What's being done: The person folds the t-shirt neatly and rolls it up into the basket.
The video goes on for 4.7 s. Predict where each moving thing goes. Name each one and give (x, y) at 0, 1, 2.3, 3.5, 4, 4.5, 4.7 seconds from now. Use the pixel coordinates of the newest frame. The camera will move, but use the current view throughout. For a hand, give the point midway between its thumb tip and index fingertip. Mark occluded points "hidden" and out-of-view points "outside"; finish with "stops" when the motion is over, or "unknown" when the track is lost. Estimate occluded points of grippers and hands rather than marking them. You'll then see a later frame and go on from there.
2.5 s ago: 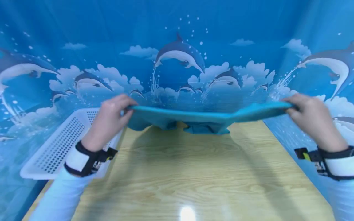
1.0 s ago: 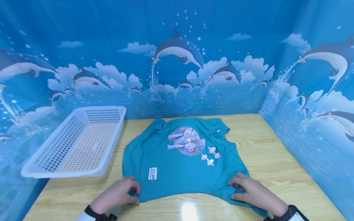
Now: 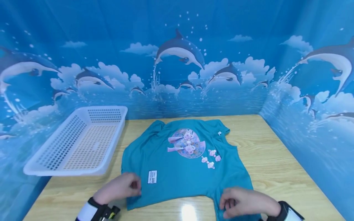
teal t-shirt: (186, 163) (187, 164) (186, 169) stops
left hand: (140, 192) (146, 153) (150, 149) (144, 151) (144, 150) (145, 141) (143, 137)
right hand: (222, 208) (238, 156) (222, 148) (222, 149) (208, 143) (208, 144) (210, 138)

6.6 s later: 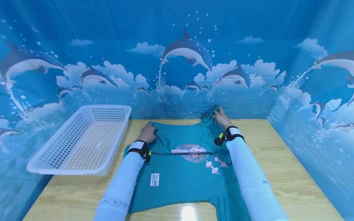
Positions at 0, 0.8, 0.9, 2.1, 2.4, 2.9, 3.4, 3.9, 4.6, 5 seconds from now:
left hand: (155, 132) (154, 135) (153, 138) (152, 169) (147, 175) (135, 210) (136, 209) (132, 205) (125, 200) (118, 208)
right hand: (216, 112) (221, 137) (221, 138) (227, 168) (240, 178) outside outside (251, 216) (262, 200) (266, 206)

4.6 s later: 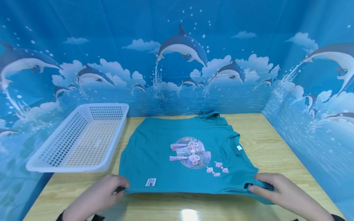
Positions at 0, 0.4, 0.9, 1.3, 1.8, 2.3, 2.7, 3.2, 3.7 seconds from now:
left hand: (126, 195) (119, 202) (125, 185) (133, 160) (140, 154) (140, 157) (136, 165) (132, 182) (132, 181)
right hand: (257, 190) (261, 195) (257, 178) (239, 151) (220, 140) (220, 140) (238, 150) (250, 186) (255, 183)

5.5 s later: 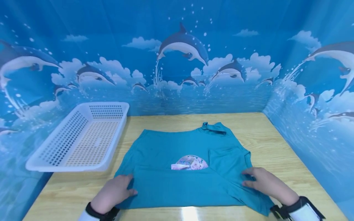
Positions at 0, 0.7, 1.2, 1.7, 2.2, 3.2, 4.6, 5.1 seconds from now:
left hand: (135, 185) (149, 131) (147, 133) (147, 134) (154, 134) (153, 132) (145, 128) (141, 145)
right hand: (240, 179) (220, 128) (219, 126) (218, 109) (212, 128) (212, 120) (221, 115) (234, 138)

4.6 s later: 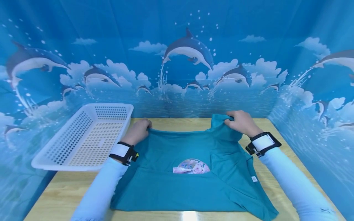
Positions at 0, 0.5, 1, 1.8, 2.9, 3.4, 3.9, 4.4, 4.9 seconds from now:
teal t-shirt: (191, 173) (191, 178) (190, 181) (190, 182) (190, 182) (190, 182) (190, 182) (190, 182) (192, 177)
left hand: (149, 130) (144, 147) (140, 169) (141, 185) (185, 171) (155, 168) (150, 168) (163, 176) (167, 178)
right hand: (225, 120) (238, 143) (242, 169) (238, 195) (200, 171) (225, 169) (235, 169) (220, 184) (217, 177)

